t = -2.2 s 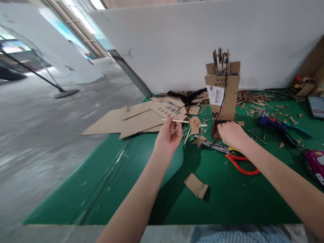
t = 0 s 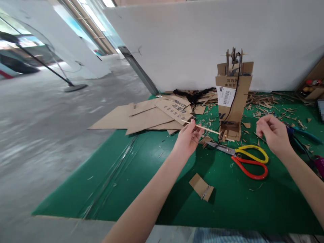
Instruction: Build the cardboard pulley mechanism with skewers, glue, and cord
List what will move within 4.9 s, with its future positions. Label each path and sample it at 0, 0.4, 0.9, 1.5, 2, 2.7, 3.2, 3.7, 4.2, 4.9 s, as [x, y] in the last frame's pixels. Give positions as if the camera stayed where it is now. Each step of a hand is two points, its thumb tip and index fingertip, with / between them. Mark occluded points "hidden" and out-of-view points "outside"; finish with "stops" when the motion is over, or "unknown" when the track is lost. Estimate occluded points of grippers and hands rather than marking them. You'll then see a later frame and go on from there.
long skewer with cardboard wheel: [208, 130] [206, 128] [204, 128] [207, 126] [215, 129] [218, 130] [218, 131] [219, 130] [227, 127] [228, 126]
left hand: [193, 121]/[194, 123] [189, 120]/[190, 122] [188, 121]/[189, 122] [193, 121]/[193, 124] [202, 125]/[201, 127] [204, 126]/[203, 129] [206, 127]/[204, 130] [211, 125]/[206, 129] [211, 126]/[208, 124] [210, 127]/[208, 127]
right hand: [259, 122]/[258, 129] [232, 137]/[233, 137] [225, 145]/[229, 142] [244, 140]/[243, 129] [239, 137]/[238, 136] [240, 137]/[240, 140] [240, 137]/[240, 140] [248, 130]/[247, 131] [254, 123]/[253, 123] [254, 122]/[253, 122]

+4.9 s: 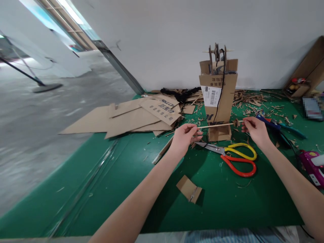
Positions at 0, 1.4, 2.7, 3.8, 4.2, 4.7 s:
right hand: [243, 121]/[243, 121] [235, 128]/[235, 121] [235, 127]/[237, 117] [239, 126]/[238, 122] [240, 123]/[239, 122] [241, 122]/[240, 120]

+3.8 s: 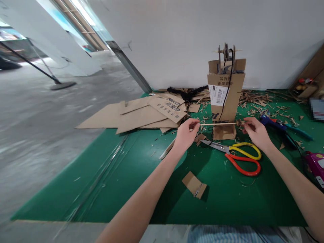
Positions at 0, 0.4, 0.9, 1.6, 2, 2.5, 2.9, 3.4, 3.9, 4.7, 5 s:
long skewer with cardboard wheel: [220, 124] [221, 126] [221, 126] [222, 125] [222, 126] [221, 126] [221, 134] stops
red and yellow scissors: [229, 151] [229, 151] [229, 151] [229, 151] [229, 151] [229, 151] [229, 151] [231, 153] [251, 145] [257, 122] [258, 121]
small cardboard piece: [194, 184] [194, 184] [194, 184] [194, 184] [194, 184] [194, 184] [196, 186] [218, 142] [204, 85] [240, 78] [247, 89]
left hand: [199, 124]/[200, 123] [200, 124]/[201, 124] [200, 125]/[200, 124] [197, 124]/[200, 122] [196, 124]/[198, 123] [193, 124]/[196, 123] [192, 177]/[199, 174] [220, 145]/[219, 146] [211, 100]/[204, 93] [235, 81]/[235, 82] [244, 89]/[243, 91]
right hand: [244, 125]/[243, 121] [245, 123]/[243, 121] [246, 122]/[244, 120] [250, 122]/[247, 121] [249, 123]/[247, 120] [250, 123]/[247, 121] [248, 149]/[245, 147] [252, 162]/[242, 154] [242, 160]/[253, 160] [250, 133]/[246, 130] [252, 130]/[247, 130]

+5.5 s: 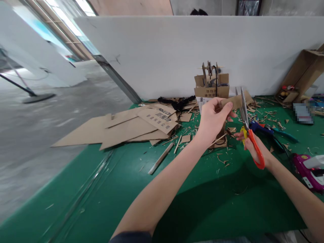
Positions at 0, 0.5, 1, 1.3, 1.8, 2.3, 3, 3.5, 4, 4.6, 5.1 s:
red and yellow scissors: [248, 128] [251, 126] [248, 131] [240, 139] [236, 144] [235, 145] [244, 137] [258, 124] [254, 135] [251, 136] [251, 136]
small cardboard piece: [235, 102] [236, 102] [227, 102] [223, 106] [225, 116] [225, 117] [230, 201] [232, 194] [223, 175] [211, 150] [211, 138]
short wooden stick: [243, 143] [243, 143] [243, 143] [243, 143] [243, 143] [243, 143] [243, 143] [243, 143] [243, 143] [243, 143] [235, 140]
left hand: [232, 103]/[231, 106] [236, 103]/[235, 106] [226, 104]/[223, 104] [223, 112]/[222, 107] [221, 122]/[214, 122] [220, 124]/[213, 126] [193, 133]/[191, 131] [235, 210]/[234, 198] [212, 167]/[221, 159] [208, 145]/[213, 142] [208, 133]/[215, 134]
right hand: [242, 139]/[237, 138] [244, 132]/[250, 143] [241, 143]/[238, 139] [234, 151]/[237, 147] [230, 155]/[232, 150] [229, 154]/[237, 157] [238, 144]/[246, 154] [250, 130]/[257, 141] [251, 140]/[262, 145] [248, 141]/[250, 140] [249, 134]/[248, 136]

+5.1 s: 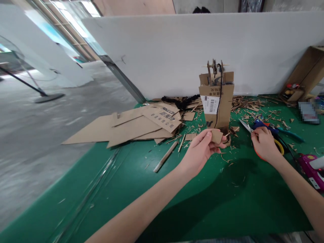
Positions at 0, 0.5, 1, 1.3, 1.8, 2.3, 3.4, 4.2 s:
small cardboard piece: [216, 136] [224, 130] [225, 134] [226, 135] [227, 134] [229, 135] hidden [237, 141]
short wooden stick: [241, 139] [233, 136] [231, 138] [230, 138] [232, 138] [233, 141] [234, 146] [237, 143]
left hand: [213, 131]/[219, 132] [227, 131]/[230, 131] [226, 136]/[229, 137] [228, 136]/[230, 138] [226, 137]/[229, 131] [228, 140]/[229, 132] [228, 147]/[230, 138] [237, 149]/[239, 136]
right hand: [254, 133]/[253, 135] [240, 140]/[239, 142] [237, 142]/[238, 147] [237, 143]/[237, 148] [238, 144]/[239, 149] [240, 147]/[240, 153] [236, 150]/[239, 152] [238, 141]/[244, 147]

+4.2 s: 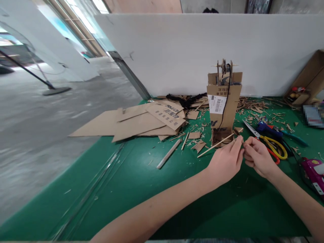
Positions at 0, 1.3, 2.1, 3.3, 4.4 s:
red and yellow scissors: [259, 137] [258, 136] [257, 125] [260, 120] [255, 116]
small cardboard piece: [241, 142] [227, 120] [229, 125] [227, 140] [227, 141]
short wooden stick: [243, 143] [237, 128] [238, 132] [228, 128] [228, 130]
left hand: [241, 149]/[243, 137] [226, 123]/[223, 122] [227, 126]/[227, 126] [221, 140]/[226, 139] [222, 141]/[226, 140]
right hand: [243, 142]/[247, 148] [265, 147]/[266, 134] [254, 137]/[257, 127] [248, 128]/[258, 122] [243, 123]/[253, 116]

